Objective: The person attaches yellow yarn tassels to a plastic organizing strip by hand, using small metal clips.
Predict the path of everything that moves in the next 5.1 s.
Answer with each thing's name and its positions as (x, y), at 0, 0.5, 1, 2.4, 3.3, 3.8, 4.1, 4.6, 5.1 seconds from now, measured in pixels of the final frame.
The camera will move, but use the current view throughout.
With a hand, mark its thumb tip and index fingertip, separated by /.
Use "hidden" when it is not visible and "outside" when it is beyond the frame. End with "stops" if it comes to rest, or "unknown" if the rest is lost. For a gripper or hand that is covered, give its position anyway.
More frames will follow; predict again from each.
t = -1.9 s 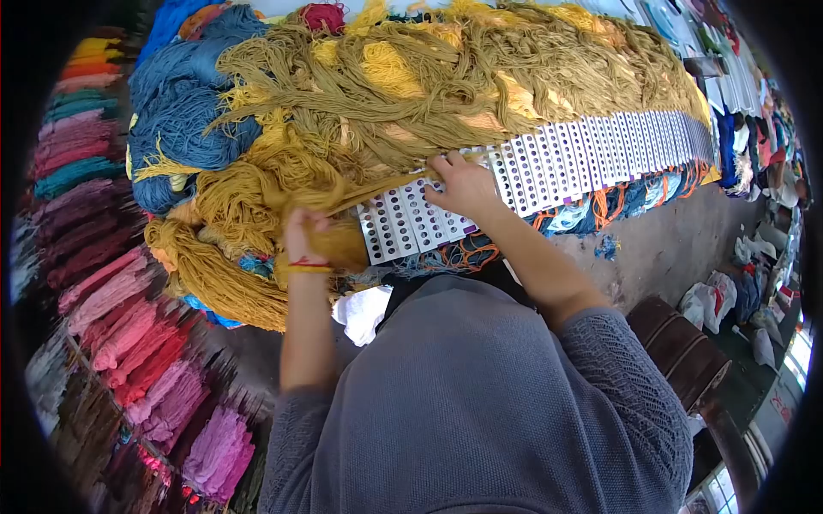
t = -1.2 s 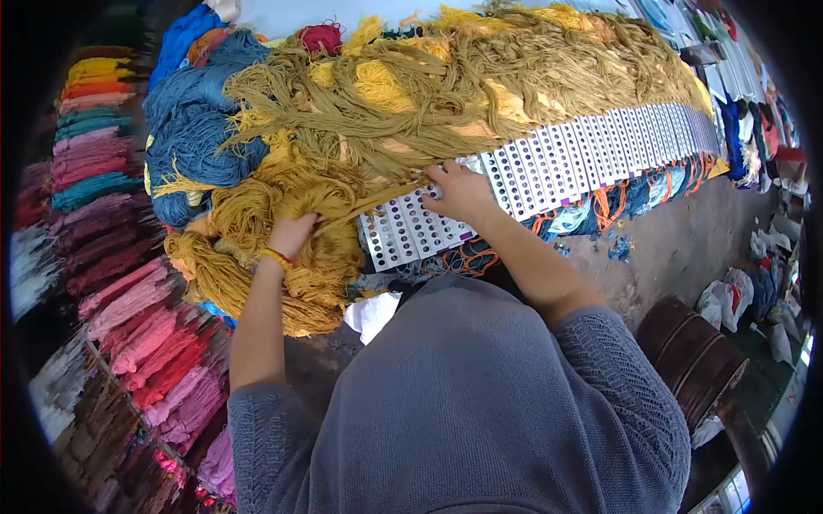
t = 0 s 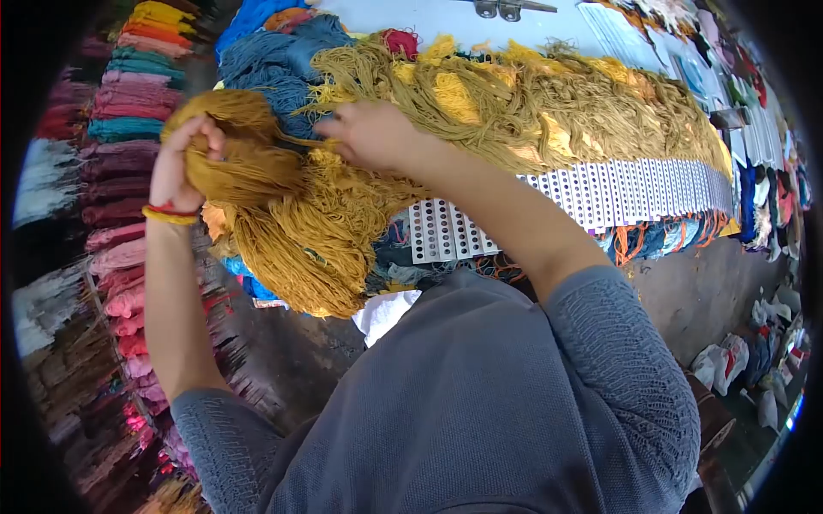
mustard yellow yarn hank: (238, 154) (430, 190) (500, 208) (468, 235) (505, 224) (500, 216) (519, 232) (506, 223) (505, 217)
left hand: (200, 116)/(204, 130) (454, 137)/(498, 148) (539, 188)/(560, 185) (533, 241)/(500, 180) (559, 230)/(548, 189) (553, 225)/(544, 186) (525, 216)/(550, 212) (520, 197)/(554, 195) (554, 217)/(559, 204)
right hand: (338, 146)/(325, 128) (496, 173)/(488, 167) (566, 213)/(556, 211) (540, 243)/(534, 243) (564, 242)/(566, 236) (559, 236)/(557, 235) (627, 202)/(609, 206) (558, 225)/(552, 223) (555, 223)/(550, 222)

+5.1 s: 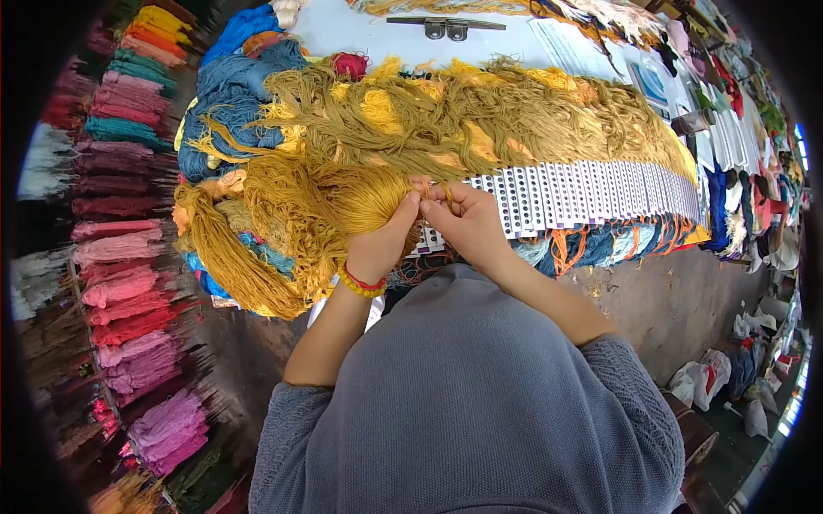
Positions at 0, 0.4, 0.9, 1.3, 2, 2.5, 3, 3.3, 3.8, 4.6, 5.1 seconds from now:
mustard yellow yarn hank: (369, 199) (367, 207) (364, 217) (358, 223) (353, 216) (352, 214) (361, 217) (334, 213) (219, 230) (339, 192) (346, 191)
thin mustard yarn tassel: hidden hidden hidden hidden hidden hidden (428, 206) (428, 150) (571, 169) (494, 172) (494, 171)
left hand: (413, 195)/(421, 184) (408, 199)/(419, 190) (374, 199)/(392, 200) (352, 195)/(402, 193) (393, 213)/(397, 191) (385, 211)/(396, 193) (387, 213)/(400, 223) (291, 189)/(290, 200) (129, 213)/(135, 213) (409, 195)/(408, 208) (408, 192)/(413, 200)
right hand: (426, 205)/(422, 204) (426, 210)/(425, 212) (435, 201)/(433, 207) (400, 223)/(399, 215) (412, 225)/(412, 229) (416, 215)/(416, 217) (442, 185)/(446, 184) (486, 130)/(485, 138) (660, 168)/(656, 168) (415, 189)/(418, 189) (417, 197)/(421, 190)

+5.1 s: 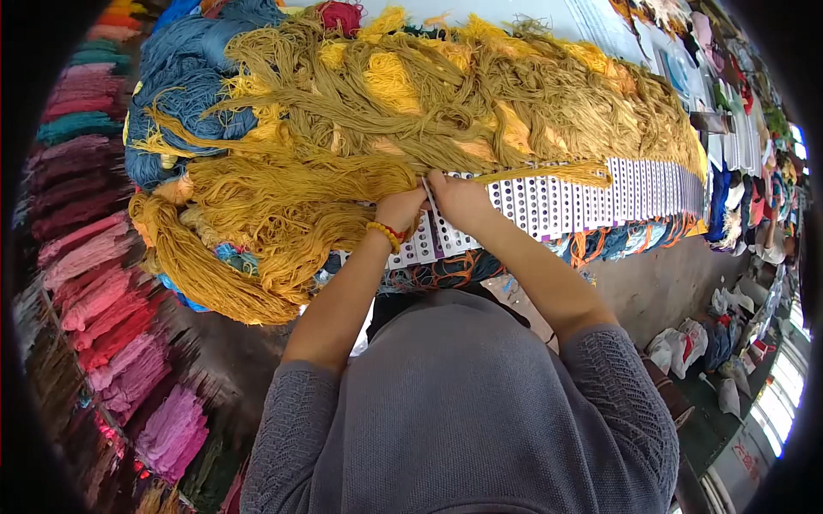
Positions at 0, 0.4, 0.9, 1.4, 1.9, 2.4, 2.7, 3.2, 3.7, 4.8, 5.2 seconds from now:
mustard yellow yarn hank: (345, 186) (347, 189) (353, 189) (371, 196) (327, 205) (220, 216) (352, 207) (425, 257) (413, 271) (421, 296) (419, 287)
thin mustard yarn tassel: (534, 172) (529, 176) (518, 176) (515, 177) (407, 191) (370, 192) hidden hidden hidden hidden hidden
left hand: (425, 189)/(430, 197) (427, 182)/(430, 195) (413, 189)/(406, 210) (415, 196)/(428, 189) (336, 203)/(338, 209) (184, 173)/(193, 178) (343, 135)/(419, 132) (445, 225)/(491, 215) (452, 252)/(491, 232) (432, 252)/(473, 247) (440, 261)/(488, 246)
right hand: (436, 195)/(442, 187) (430, 188)/(439, 176) (440, 194)/(447, 179) (438, 197)/(442, 192) (423, 199)/(433, 179) (452, 186)/(462, 169) (515, 112)/(518, 95) (500, 246)/(489, 248) (484, 277)/(477, 270) (537, 280)/(506, 280) (477, 280)/(471, 278)

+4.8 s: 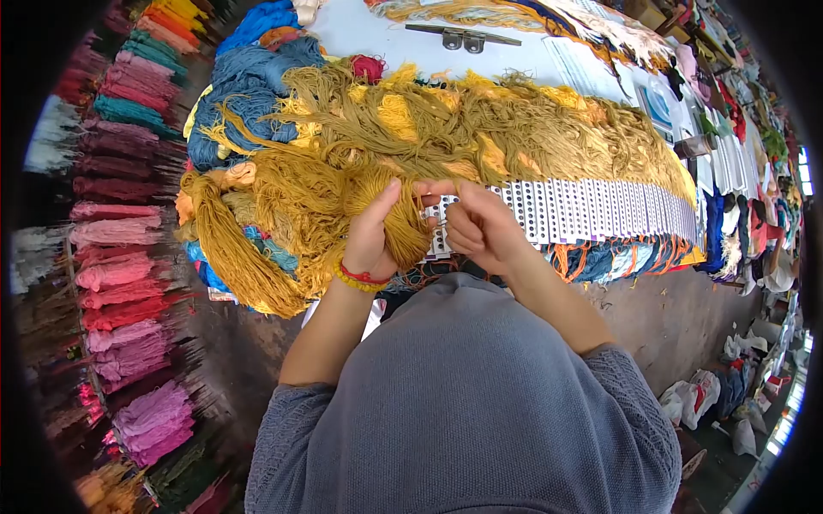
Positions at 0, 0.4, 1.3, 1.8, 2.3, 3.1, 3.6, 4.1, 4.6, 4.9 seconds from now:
mustard yellow yarn hank: (383, 208) (385, 210) (384, 205) (377, 207) (374, 206) (345, 207) (218, 209) (367, 197) stops
thin mustard yarn tassel: hidden hidden hidden hidden hidden (459, 152) (620, 197) (521, 173) (519, 175) (520, 181)
left hand: (395, 184)/(423, 185) (396, 183)/(433, 184) (409, 203)/(428, 194) (393, 192)/(425, 187) (400, 193)/(421, 189) (298, 187)/(294, 196) (179, 172)/(184, 175) (427, 201)/(428, 206) (431, 196)/(433, 198) (430, 197)/(431, 198)
right hand: (462, 194)/(439, 195) (428, 213)/(425, 214) (476, 186)/(468, 197) (421, 204)/(421, 211) (422, 202)/(422, 210) (522, 140)/(522, 147) (685, 177)/(678, 174) (439, 193)/(442, 193) (437, 200)/(442, 195) (436, 195)/(440, 189)

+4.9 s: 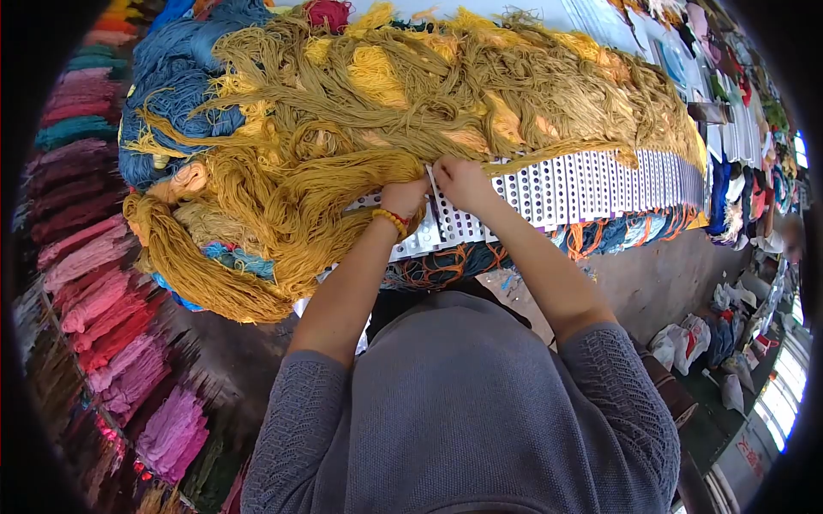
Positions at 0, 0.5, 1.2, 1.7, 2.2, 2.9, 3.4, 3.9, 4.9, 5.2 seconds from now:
mustard yellow yarn hank: (354, 180) (352, 182) (370, 186) (242, 219) (382, 199) (389, 226) (397, 220) (397, 226) (393, 238) (387, 232)
thin mustard yarn tassel: (540, 155) (531, 157) (511, 157) (365, 183) hidden hidden hidden hidden hidden hidden
left hand: (426, 175)/(427, 175) (419, 183)/(412, 190) (407, 181)/(417, 179) (197, 203)/(203, 202) (406, 152)/(459, 157) (445, 220)/(454, 186) (454, 229)/(458, 193) (447, 232)/(457, 197) (420, 215)/(468, 204) (439, 236)/(449, 193)
right hand: (435, 174)/(439, 165) (442, 185)/(449, 171) (429, 191)/(439, 171) (428, 190)/(436, 167) (437, 188)/(432, 190) (462, 231)/(456, 230) (468, 231)/(465, 232) (486, 226)/(481, 227) (451, 241)/(447, 239) (453, 242)/(449, 242)

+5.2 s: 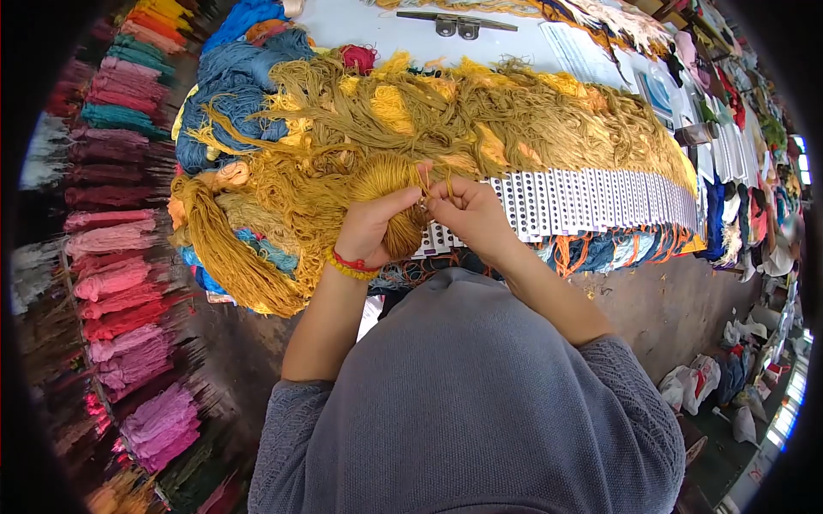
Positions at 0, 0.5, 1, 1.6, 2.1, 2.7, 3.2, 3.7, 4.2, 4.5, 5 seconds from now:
mustard yellow yarn hank: (383, 190) (379, 189) (377, 200) (373, 204) (378, 195) (376, 200) (364, 204) (270, 214) (317, 178) (372, 189) (378, 187)
thin mustard yarn tassel: hidden hidden hidden hidden hidden hidden (431, 207) (512, 169) (567, 169) (524, 172) (524, 174)
left hand: (415, 186)/(425, 165) (413, 195)/(417, 169) (379, 184)/(414, 181) (393, 186)/(420, 181) (413, 195)/(417, 178) (400, 199)/(411, 189) (390, 206)/(404, 210) (196, 198)/(199, 204) (361, 159)/(368, 168) (438, 192)/(436, 206) (440, 192)/(444, 195)
right hand: (430, 205)/(428, 206) (431, 203)/(432, 208) (490, 176)/(456, 178) (419, 202)/(415, 202) (425, 204)/(421, 206) (433, 204)/(429, 209) (446, 196)/(453, 195) (603, 160)/(601, 162) (534, 172)/(531, 173) (448, 185)/(450, 185) (442, 196)/(452, 186)

